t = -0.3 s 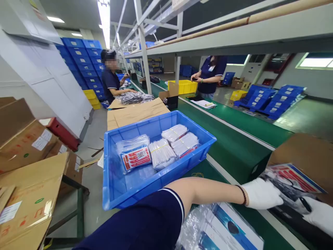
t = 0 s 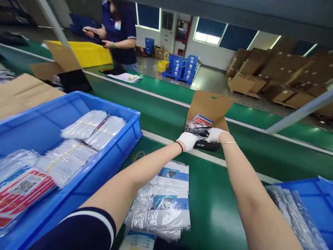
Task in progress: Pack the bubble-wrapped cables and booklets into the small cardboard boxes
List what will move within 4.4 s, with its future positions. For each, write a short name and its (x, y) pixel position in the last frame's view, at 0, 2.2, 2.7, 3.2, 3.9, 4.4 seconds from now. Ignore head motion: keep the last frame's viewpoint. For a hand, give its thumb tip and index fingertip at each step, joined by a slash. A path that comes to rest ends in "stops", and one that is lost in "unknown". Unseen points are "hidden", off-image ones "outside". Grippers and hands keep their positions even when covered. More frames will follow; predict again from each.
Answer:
bubble-wrapped cable: (289, 215) (289, 215) (289, 215) (289, 215) (261, 210) (195, 190)
blue and white bagged booklet: (172, 174) (175, 184) (175, 183) (180, 183) (173, 171) (189, 183)
left hand: (193, 144)/(196, 141) (170, 207)/(179, 190) (174, 213)/(173, 193) (165, 196)/(170, 174) (176, 185)/(177, 173) (193, 172)/(193, 176)

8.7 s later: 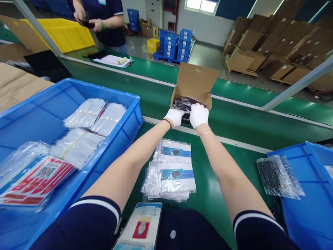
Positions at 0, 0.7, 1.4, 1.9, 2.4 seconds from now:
bubble-wrapped cable: (184, 106) (233, 124) stops
bubble-wrapped cable: (278, 176) (278, 176) (248, 162) (191, 141) (191, 141)
blue and white bagged booklet: (174, 152) (192, 143) (198, 153) (192, 155) (189, 156)
left hand: (179, 122)/(184, 115) (189, 148)/(193, 143) (202, 157)/(202, 155) (192, 144)/(192, 143) (192, 147)/(190, 148)
right hand: (188, 114)/(190, 113) (207, 141)/(202, 143) (254, 163)/(255, 166) (197, 150)/(199, 150) (193, 145)/(203, 152)

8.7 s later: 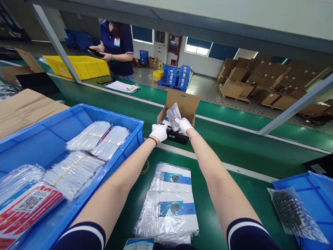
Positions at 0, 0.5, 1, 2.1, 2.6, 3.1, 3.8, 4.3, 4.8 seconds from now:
bubble-wrapped cable: (174, 117) (190, 110) (187, 130) (201, 134) (209, 137) (219, 139) (242, 146) stops
bubble-wrapped cable: (294, 214) (294, 214) (294, 214) (294, 214) (294, 214) (294, 214) (294, 214) (288, 199) (201, 173)
blue and white bagged booklet: (168, 124) (180, 122) (190, 124) (238, 133) (238, 133) (229, 137) (244, 140) stops
blue and white bagged booklet: (175, 178) (175, 178) (175, 178) (175, 178) (175, 178) (175, 178) (188, 168) (195, 175) (203, 183)
left hand: (164, 135)/(167, 128) (176, 135)/(182, 132) (184, 135)/(188, 129) (202, 148)/(205, 142) (212, 156)/(217, 148) (182, 164)/(183, 154) (175, 181)/(174, 169) unknown
right hand: (176, 118)/(177, 120) (192, 114)/(193, 114) (197, 134)/(196, 130) unknown

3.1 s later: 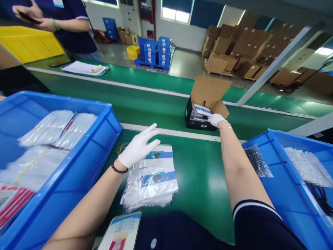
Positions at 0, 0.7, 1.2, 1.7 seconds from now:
bubble-wrapped cable: (200, 116) (220, 119) stops
bubble-wrapped cable: (259, 162) (259, 162) (251, 155) (174, 147)
blue and white bagged booklet: (203, 110) (222, 113) stops
blue and white bagged booklet: (157, 155) (169, 146) (174, 150) (180, 156)
left hand: (157, 142)/(158, 133) (151, 158)/(152, 148) unknown
right hand: (208, 118)/(208, 116) (176, 146)/(175, 145) (249, 163)/(266, 156) (180, 155)/(184, 134)

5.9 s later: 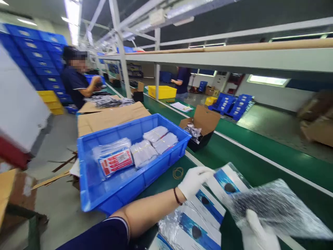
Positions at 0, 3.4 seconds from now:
bubble-wrapped cable: (276, 208) (252, 172)
blue and white bagged booklet: (228, 186) (252, 163)
right hand: (238, 209)/(237, 203) (267, 180)/(263, 175)

